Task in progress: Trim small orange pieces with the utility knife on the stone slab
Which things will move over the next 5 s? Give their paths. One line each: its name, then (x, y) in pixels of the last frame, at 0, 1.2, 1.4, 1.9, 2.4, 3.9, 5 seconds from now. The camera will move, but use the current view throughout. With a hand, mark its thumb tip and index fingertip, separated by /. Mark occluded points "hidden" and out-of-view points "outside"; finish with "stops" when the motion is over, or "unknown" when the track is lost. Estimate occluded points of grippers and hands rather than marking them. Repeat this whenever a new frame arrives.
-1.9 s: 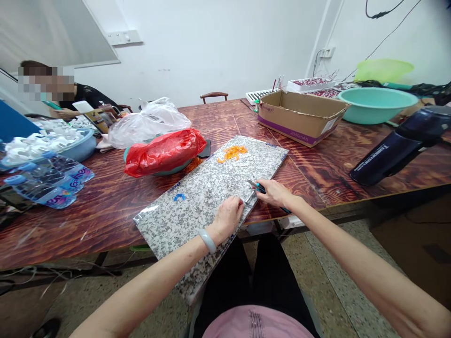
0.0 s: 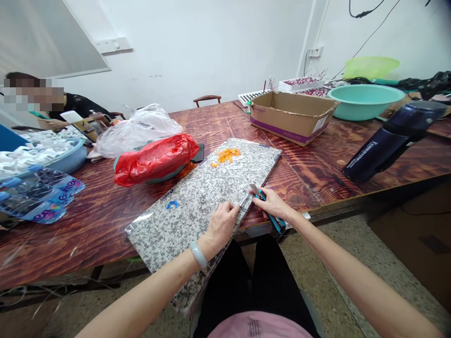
blue and black utility knife: (267, 207) (266, 208) (266, 208) (267, 208) (268, 210) (256, 215) (264, 228)
right hand: (254, 200)/(249, 193) (253, 200)/(249, 194) (252, 201)/(249, 194) (252, 201)/(249, 194) (253, 201)/(256, 203) (249, 215)/(251, 212) (253, 223)/(256, 221)

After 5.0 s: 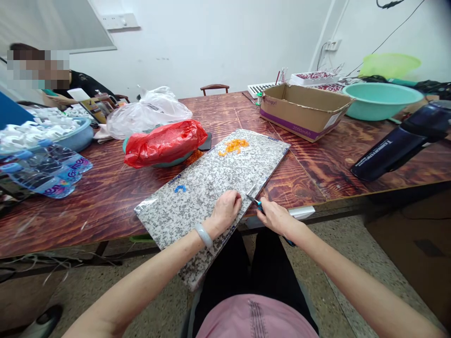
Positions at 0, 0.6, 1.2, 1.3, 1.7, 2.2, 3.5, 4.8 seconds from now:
blue and black utility knife: (269, 216) (268, 187) (274, 179) (276, 183) (273, 193) (273, 195) (272, 196) (265, 206)
right hand: (258, 211)/(261, 209) (259, 184)/(259, 183) (265, 175)/(264, 174) (265, 178)/(263, 177) (262, 187)/(258, 183) (261, 187)/(257, 182) (259, 189)/(255, 183) (257, 205)/(259, 202)

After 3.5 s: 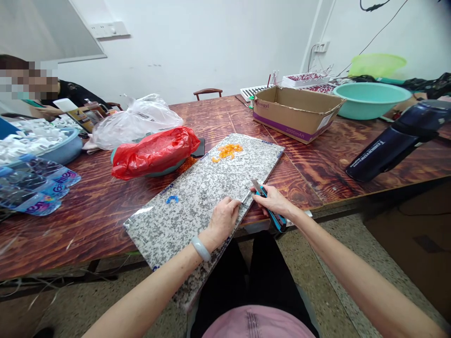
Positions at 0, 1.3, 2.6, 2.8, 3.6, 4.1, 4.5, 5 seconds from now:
blue and black utility knife: (268, 204) (261, 215) (263, 218) (262, 218) (265, 193) (269, 183) (284, 190) (272, 202)
left hand: (239, 207)/(242, 206) (237, 208)/(239, 209) (228, 207)/(229, 208) (234, 209)/(234, 211) (239, 206)/(238, 210) (234, 214)/(241, 209) (239, 207)/(240, 210) (239, 211)/(240, 209)
right hand: (254, 196)/(251, 190) (253, 213)/(255, 210) (256, 219)/(258, 215) (256, 219)/(257, 215) (254, 191)/(254, 191) (261, 181)/(263, 182) (271, 183)/(270, 182) (260, 194)/(256, 191)

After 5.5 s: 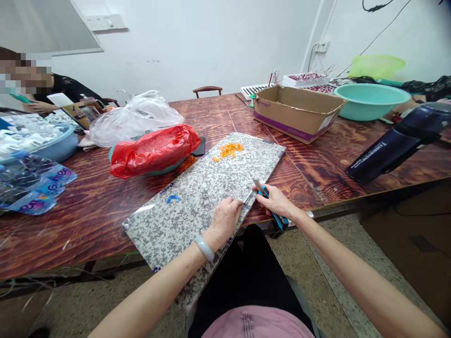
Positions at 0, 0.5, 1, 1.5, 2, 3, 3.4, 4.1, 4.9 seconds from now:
blue and black utility knife: (270, 203) (270, 202) (270, 203) (270, 203) (270, 204) (272, 204) (266, 217) stops
left hand: (242, 206)/(244, 207) (241, 205)/(242, 207) (241, 208)/(240, 211) (242, 206)/(243, 207) (241, 205)/(244, 206) (240, 205)/(243, 207) (238, 206)/(241, 208) (239, 207)/(241, 209) (233, 205)/(234, 210)
right hand: (257, 196)/(253, 191) (256, 196)/(253, 190) (256, 196)/(252, 189) (256, 195)/(253, 189) (256, 196)/(252, 189) (258, 197)/(255, 195) (255, 212)/(257, 211) (256, 215)/(258, 210) (257, 216)/(259, 213)

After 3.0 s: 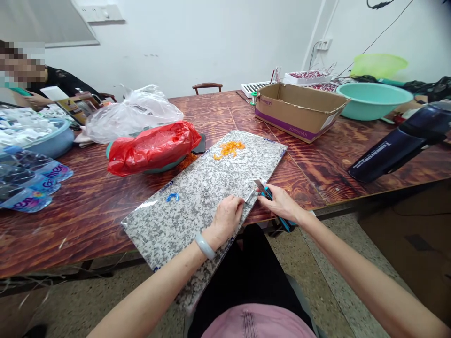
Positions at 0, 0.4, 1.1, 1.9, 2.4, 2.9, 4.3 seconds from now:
blue and black utility knife: (274, 204) (268, 216) (264, 215) (266, 217) (268, 221) (278, 211) (284, 195)
left hand: (242, 204)/(245, 206) (240, 206)/(243, 207) (241, 206)/(243, 208) (235, 204)/(235, 209) (238, 208)/(238, 212) (245, 204)/(243, 208) (243, 209)/(242, 211)
right hand: (260, 196)/(257, 194) (257, 212)/(259, 211) (258, 214)/(259, 210) (259, 216)/(260, 212) (262, 220)/(264, 217) (264, 202)/(267, 206) (272, 188)/(268, 188)

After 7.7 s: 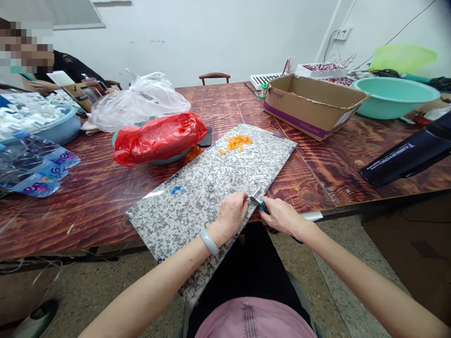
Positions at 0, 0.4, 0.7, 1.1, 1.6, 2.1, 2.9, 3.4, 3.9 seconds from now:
blue and black utility knife: (273, 215) (270, 211) (269, 211) (270, 213) (273, 217) (283, 216) (283, 178) (277, 173) (275, 161)
left hand: (247, 202)/(248, 203) (248, 203)/(248, 203) (246, 207)/(244, 207) (242, 202)/(241, 205) (244, 206)/(243, 208) (248, 202)/(247, 206) (234, 206)/(233, 209) (227, 208)/(227, 209) (226, 207)/(227, 208)
right hand: (262, 210)/(265, 210) (263, 210)/(264, 208) (264, 211)/(265, 208) (264, 212)/(264, 208) (267, 218)/(269, 214) (269, 207)/(272, 209) (272, 176)/(270, 170) (267, 173)/(268, 170) (267, 160)/(268, 156)

